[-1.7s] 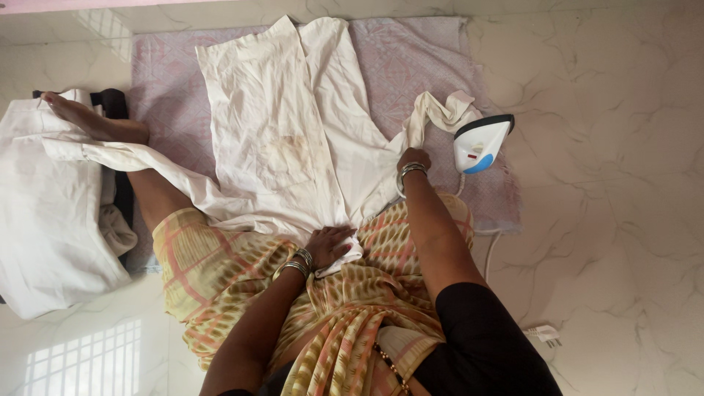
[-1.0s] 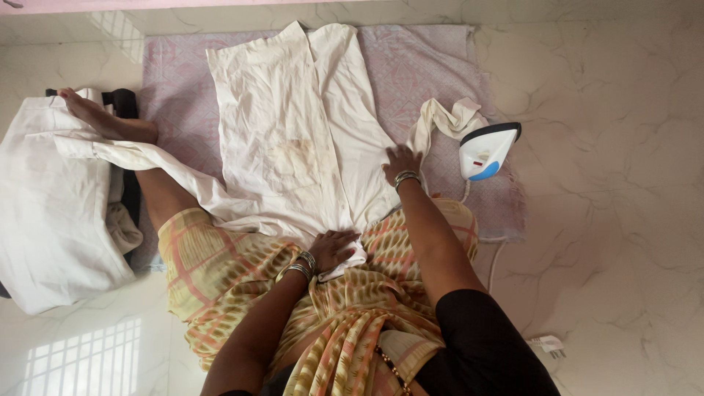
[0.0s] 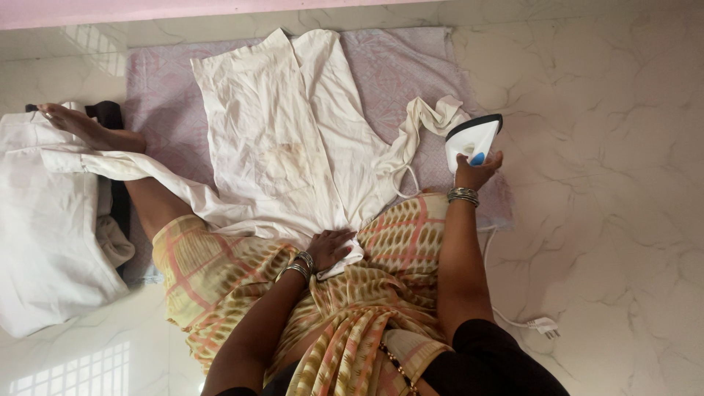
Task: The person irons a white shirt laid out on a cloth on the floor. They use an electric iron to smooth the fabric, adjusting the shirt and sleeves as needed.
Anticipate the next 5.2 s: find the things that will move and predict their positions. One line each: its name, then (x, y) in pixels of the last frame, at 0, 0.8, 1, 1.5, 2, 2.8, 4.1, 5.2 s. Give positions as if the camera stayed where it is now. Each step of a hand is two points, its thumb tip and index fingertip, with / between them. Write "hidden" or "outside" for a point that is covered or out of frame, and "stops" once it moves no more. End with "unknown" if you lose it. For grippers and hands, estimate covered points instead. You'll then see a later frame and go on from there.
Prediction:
white and blue electric iron: (472, 142) (451, 123) (379, 134) (321, 194) (321, 194) (314, 149) (308, 152) (318, 185)
white long-sleeved shirt: (295, 147) (287, 154) (283, 152) (271, 151) (269, 143) (261, 138) (266, 147) (260, 144)
left hand: (350, 252)/(354, 233) (353, 253)/(354, 233) (352, 252)/(354, 232) (340, 250)/(341, 243) (344, 251)/(346, 239) (343, 248)/(345, 242) (297, 229)/(268, 197) (301, 229)/(271, 194)
right hand: (463, 153)/(501, 146) (440, 144)/(458, 134) (385, 156)/(402, 136) (314, 191)/(324, 173) (321, 202)/(315, 169) (314, 154)/(312, 120) (309, 155)/(301, 120) (319, 193)/(312, 156)

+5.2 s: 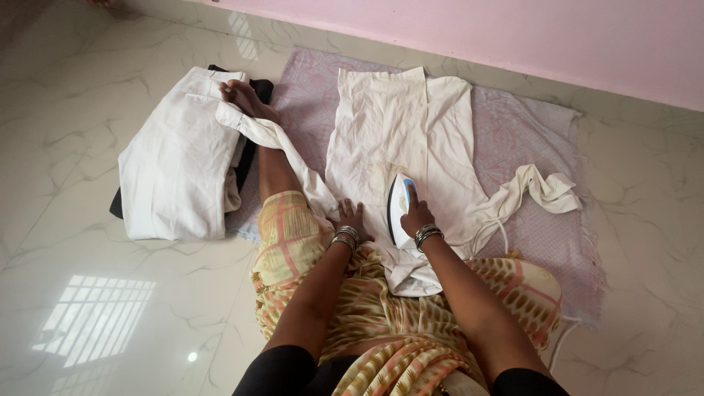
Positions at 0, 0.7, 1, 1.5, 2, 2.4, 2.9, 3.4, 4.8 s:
white and blue electric iron: (403, 209) (399, 198) (395, 187) (393, 172) (389, 154) (387, 143) (394, 130) (402, 118) (459, 130)
right hand: (406, 216)/(413, 182) (407, 205)/(409, 172) (404, 191)/(404, 160) (401, 175)/(403, 144) (396, 156)/(398, 124) (392, 146)/(396, 114) (399, 132)/(405, 101) (409, 120)/(413, 90) (466, 133)/(478, 105)

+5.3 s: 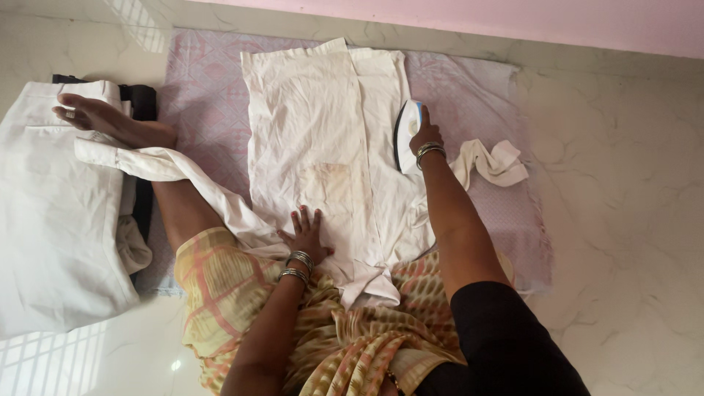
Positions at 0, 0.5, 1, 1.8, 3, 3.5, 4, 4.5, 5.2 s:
white and blue electric iron: (409, 136) (416, 170) (416, 183) (386, 203) (380, 196) (382, 169) (413, 166) (414, 188) (333, 227)
left hand: (333, 252)/(318, 208) (335, 254)/(320, 210) (335, 254)/(320, 211) (333, 253)/(317, 210) (335, 253)/(318, 210) (335, 255)/(319, 212) (335, 255)/(319, 212) (335, 257)/(319, 218) (326, 265)/(319, 264)
right hand: (418, 138)/(426, 104) (426, 174)/(434, 140) (425, 187)/(430, 152) (391, 207)/(404, 171) (390, 202)/(392, 167) (390, 173)/(395, 138) (420, 169)/(430, 134) (423, 191)/(429, 156) (346, 225)/(331, 192)

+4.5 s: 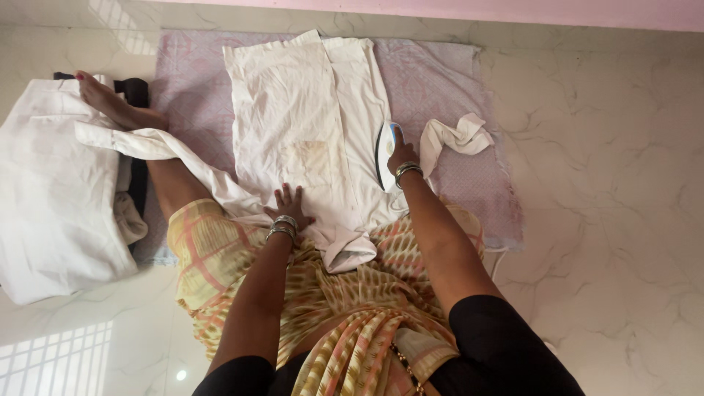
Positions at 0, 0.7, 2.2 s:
white and blue electric iron: (388, 155) (311, 187) (257, 120)
left hand: (315, 220)/(300, 185) (307, 226)/(300, 227) (313, 223)/(299, 187)
right hand: (396, 158)/(400, 125) (323, 185)/(308, 153) (272, 114)/(252, 90)

